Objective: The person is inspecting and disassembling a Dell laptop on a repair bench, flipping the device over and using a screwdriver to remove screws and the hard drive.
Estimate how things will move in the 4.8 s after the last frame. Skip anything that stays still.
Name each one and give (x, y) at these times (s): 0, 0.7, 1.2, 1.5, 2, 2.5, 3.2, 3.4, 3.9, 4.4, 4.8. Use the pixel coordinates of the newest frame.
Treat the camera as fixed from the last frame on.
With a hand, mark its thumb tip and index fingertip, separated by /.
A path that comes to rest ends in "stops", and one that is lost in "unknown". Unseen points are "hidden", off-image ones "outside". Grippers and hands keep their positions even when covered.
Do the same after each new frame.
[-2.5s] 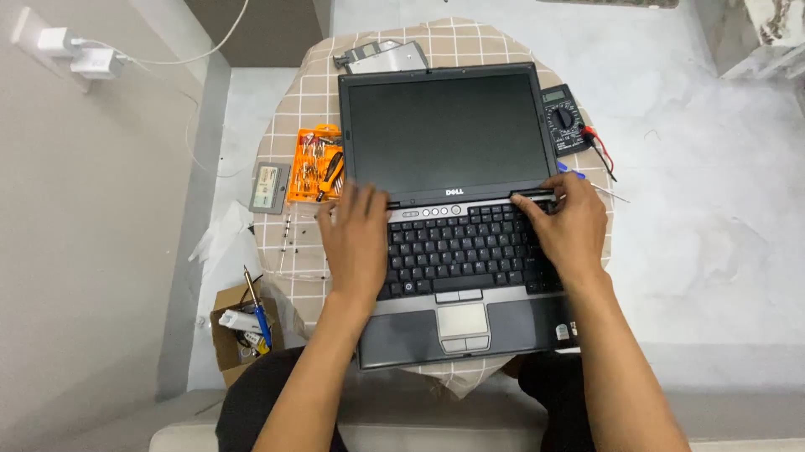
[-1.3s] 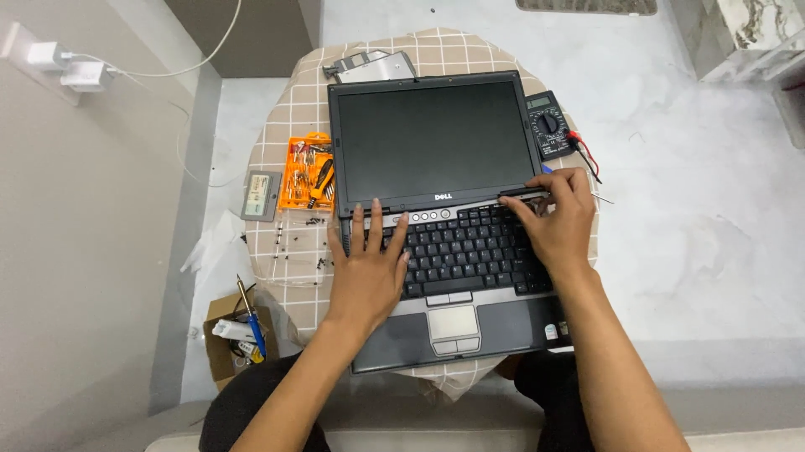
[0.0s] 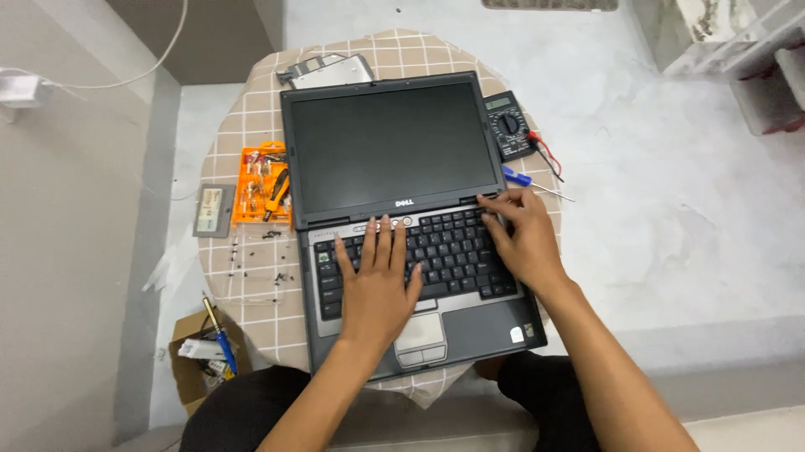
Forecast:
left hand: (420, 266)/(402, 225) (419, 266)/(411, 223) (432, 260)/(424, 217) (433, 259)/(420, 223) (429, 260)/(420, 221) (433, 263)/(432, 221) (453, 254)/(447, 214) (458, 250)/(450, 213) (465, 249)/(457, 213) stops
right hand: (486, 219)/(479, 202) (490, 206)/(503, 175) (499, 210)/(504, 178) (480, 204)/(500, 181) (467, 208)/(494, 188) (488, 203)/(501, 180) (473, 215)/(501, 180) (471, 214)/(501, 178) (458, 222)/(499, 189) (465, 206)/(495, 187) (490, 202)/(496, 181)

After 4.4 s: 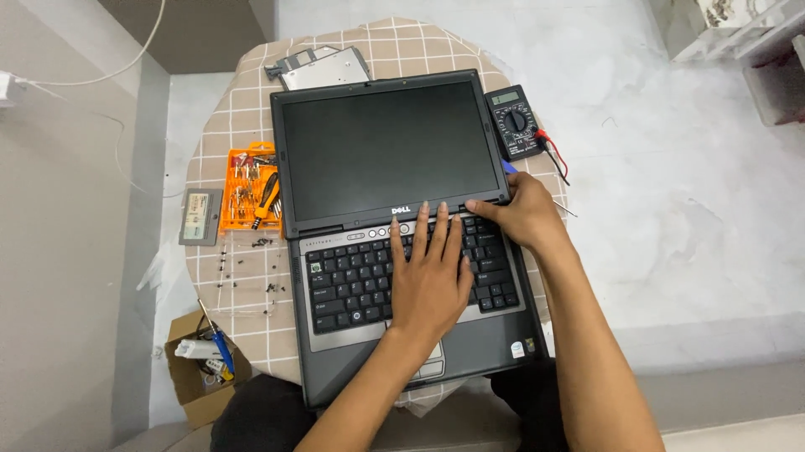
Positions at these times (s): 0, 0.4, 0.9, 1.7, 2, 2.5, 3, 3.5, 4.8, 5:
left hand: (465, 258)/(459, 217) (465, 259)/(457, 217) (467, 257)/(460, 217) (445, 273)/(417, 230) (409, 264)/(388, 236) (356, 266)/(335, 232) (350, 259)/(337, 223) (352, 263)/(337, 222) (369, 270)/(333, 228) (369, 272)/(333, 232)
right hand: (466, 210)/(498, 189) (493, 205)/(498, 182) (505, 212)/(507, 183) (478, 220)/(499, 188) (480, 219)/(501, 187) (491, 219)/(511, 189) (482, 196)/(509, 175) (492, 171)/(513, 153) (400, 156)/(428, 43) (415, 147)/(434, 66)

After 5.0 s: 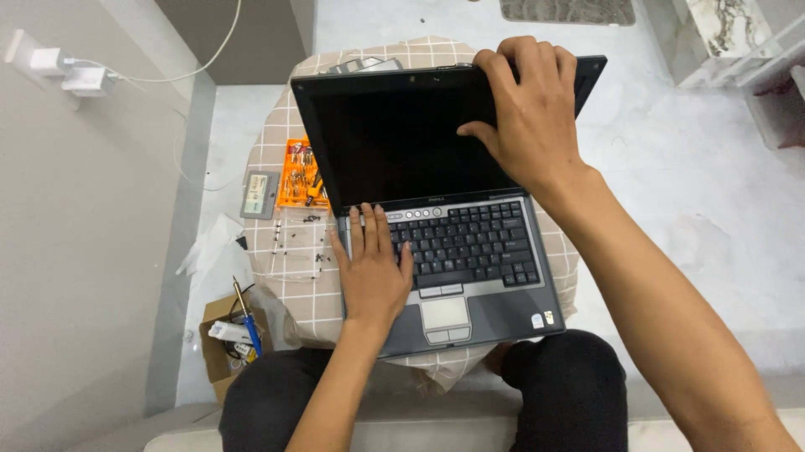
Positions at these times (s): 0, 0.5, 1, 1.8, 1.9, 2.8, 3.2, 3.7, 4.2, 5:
grey Dell laptop: (439, 208) (440, 226) (460, 283) (459, 281) (456, 282) (454, 283) (453, 283) (453, 283) (452, 281) (451, 277)
left hand: (407, 244)/(378, 207) (410, 247)/(379, 211) (298, 272)/(315, 261) (455, 245)/(439, 258) (450, 245)/(438, 228) (380, 321)/(361, 281) (413, 310)/(393, 264) (407, 312)/(385, 271) (388, 308)/(336, 276) (384, 311)/(335, 275)
right hand: (457, 131)/(482, 61) (480, 134)/(495, 100) (527, 260)/(501, 256) (532, 252)/(509, 244) (529, 236)/(509, 228) (502, 357)/(471, 316) (501, 328)/(510, 279) (516, 314)/(539, 273) (540, 289)/(560, 270) (539, 280)/(553, 270)

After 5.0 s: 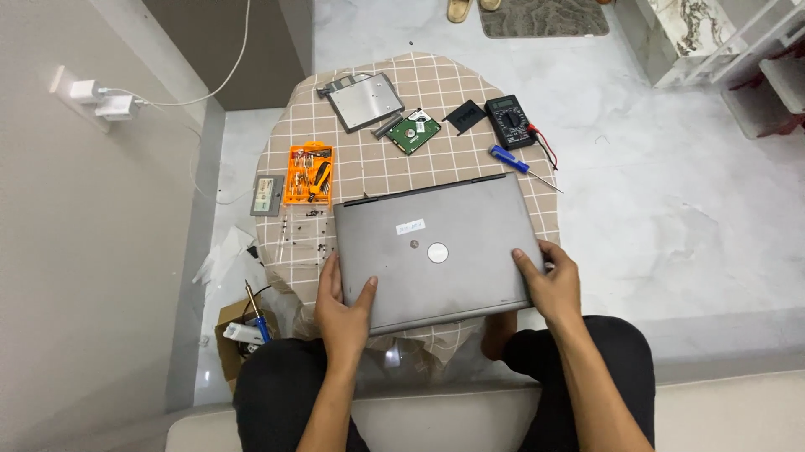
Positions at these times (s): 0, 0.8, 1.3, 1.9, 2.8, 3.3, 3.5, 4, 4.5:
grey Dell laptop: (436, 252) (456, 228) (396, 219) (443, 208) (435, 227) (430, 218) stops
grey memory cover with label: (267, 195) (267, 195) (267, 195) (267, 195) (267, 195) (266, 191) (264, 199) (381, 191) (443, 206)
blue-handled screwdriver: (519, 164) (519, 164) (519, 164) (519, 164) (519, 164) (507, 152) (510, 151) (476, 171) (487, 176)
left hand: (376, 279)/(333, 253) (416, 244)/(412, 214) (338, 216)/(363, 199) (378, 191)/(356, 191) (366, 221)/(341, 218) (266, 202)/(244, 197) (266, 213)/(245, 209) (404, 195)/(397, 191) (427, 199)/(426, 186)
right hand: (515, 252)/(529, 244) (443, 402)/(497, 264) (514, 223)/(487, 220) (507, 161)/(517, 171) (494, 186)/(510, 179) (517, 166)/(508, 149) (520, 163)/(516, 148) (441, 192)/(440, 184) (462, 201)/(464, 195)

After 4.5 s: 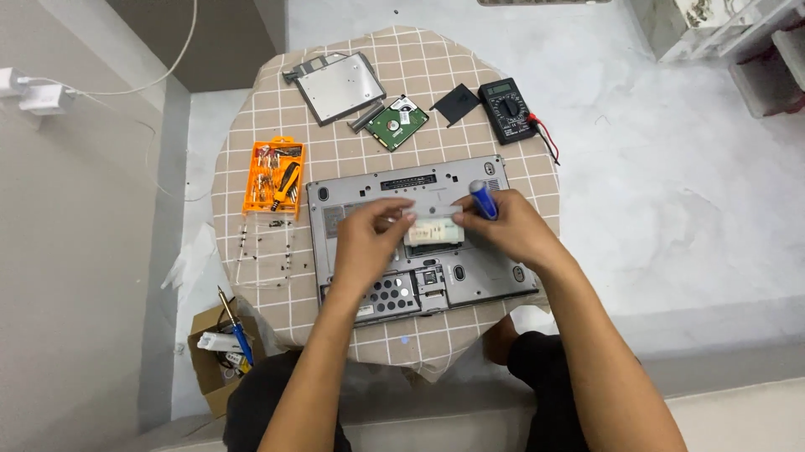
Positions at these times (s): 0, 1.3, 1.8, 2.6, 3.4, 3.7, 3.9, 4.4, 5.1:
blue-handled screwdriver: (485, 205) (473, 218) (478, 186) (454, 187) (446, 197) (430, 204) (427, 213) (425, 230) (432, 229)
left hand: (413, 219)/(412, 203) (419, 239)/(419, 227) (422, 242)/(424, 229) (423, 244)/(424, 233) (446, 217)/(446, 211) (454, 217)/(443, 200) (455, 216)/(442, 196) (453, 225)/(431, 178) (453, 227)/(442, 180)
right hand: (454, 222)/(457, 212) (459, 235)/(461, 220) (468, 184)/(467, 185) (446, 186)/(444, 185) (433, 221)/(435, 150) (425, 197)/(464, 190) (463, 204)/(429, 196) (463, 205)/(476, 196) (455, 209)/(458, 194)

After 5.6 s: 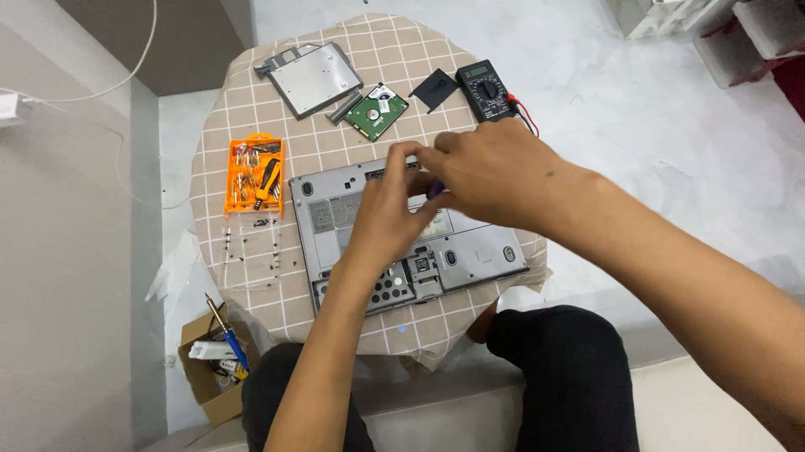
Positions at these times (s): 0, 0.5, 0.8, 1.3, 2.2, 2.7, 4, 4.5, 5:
blue-handled screwdriver: (435, 190) (428, 189) (423, 188) (421, 189) (452, 156) (461, 141) (471, 140) (474, 130) (466, 138)
hard drive with green circuit board: (376, 112) (376, 112) (376, 112) (376, 112) (376, 112) (376, 112) (376, 112) (376, 101) (365, 162)
narrow grey hard drive bezel: (345, 107) (345, 107) (345, 107) (345, 107) (345, 107) (345, 107) (439, 136) (447, 127) (439, 139)
left hand: (437, 209)/(428, 153) (436, 206)/(424, 158) (433, 203)/(424, 153) (438, 195)/(421, 160) (223, 201)/(210, 198) (287, 183)/(282, 176) (432, 141)/(431, 129) (394, 120)/(361, 105) (373, 162)/(362, 145)
right hand: (437, 199)/(441, 172) (432, 194)/(443, 173) (441, 186)/(432, 170) (440, 182)/(437, 170) (485, 123)/(471, 131) (492, 111)/(474, 120) (435, 133)/(437, 130) (445, 112)/(440, 119) (441, 123)/(429, 122)

